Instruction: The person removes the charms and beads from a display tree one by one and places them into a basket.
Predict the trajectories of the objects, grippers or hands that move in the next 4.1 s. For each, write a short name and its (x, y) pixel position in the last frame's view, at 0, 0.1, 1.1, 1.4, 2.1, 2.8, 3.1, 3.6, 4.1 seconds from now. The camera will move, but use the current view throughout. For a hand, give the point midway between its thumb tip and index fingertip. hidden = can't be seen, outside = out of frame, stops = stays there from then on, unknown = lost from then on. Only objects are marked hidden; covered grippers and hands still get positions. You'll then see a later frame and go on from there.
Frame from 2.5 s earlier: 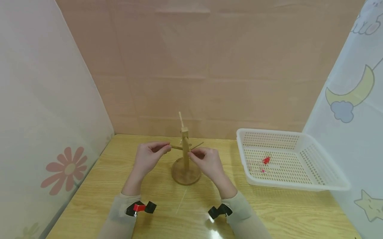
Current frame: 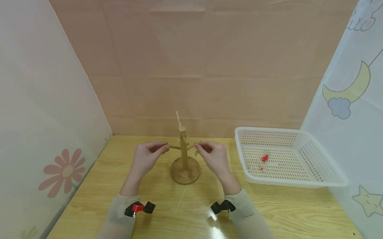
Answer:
yellow charm on a ring: (196, 152) (197, 151) (200, 149) (202, 148) (205, 147) (204, 147) (206, 147) (213, 150) (227, 155)
right hand: (199, 146) (199, 146) (203, 143) (206, 142) (208, 141) (209, 141) (211, 141) (217, 144) (232, 150)

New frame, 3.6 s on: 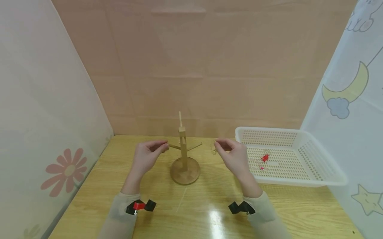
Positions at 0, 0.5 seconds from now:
yellow charm on a ring: (214, 149) (228, 154)
right hand: (218, 144) (233, 150)

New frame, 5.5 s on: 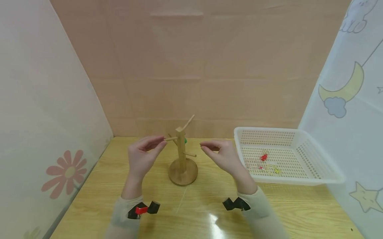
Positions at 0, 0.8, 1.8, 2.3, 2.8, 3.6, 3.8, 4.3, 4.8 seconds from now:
green charm on a ring: (186, 140) (186, 141) (186, 141) (186, 140) (187, 138) (191, 135) (192, 134) (195, 131) (196, 130)
right hand: (204, 147) (189, 139) (186, 137) (188, 135) (190, 132) (195, 128) (196, 127) (199, 125) (200, 124)

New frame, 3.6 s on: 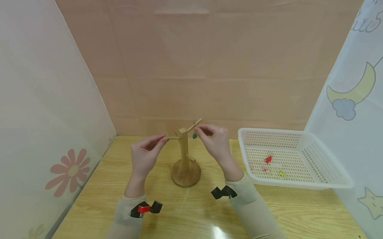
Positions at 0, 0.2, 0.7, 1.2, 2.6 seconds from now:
green charm on a ring: (194, 135) (196, 135) (199, 132) (199, 131) (235, 139)
right hand: (198, 129) (199, 128) (202, 125) (204, 124) (243, 133)

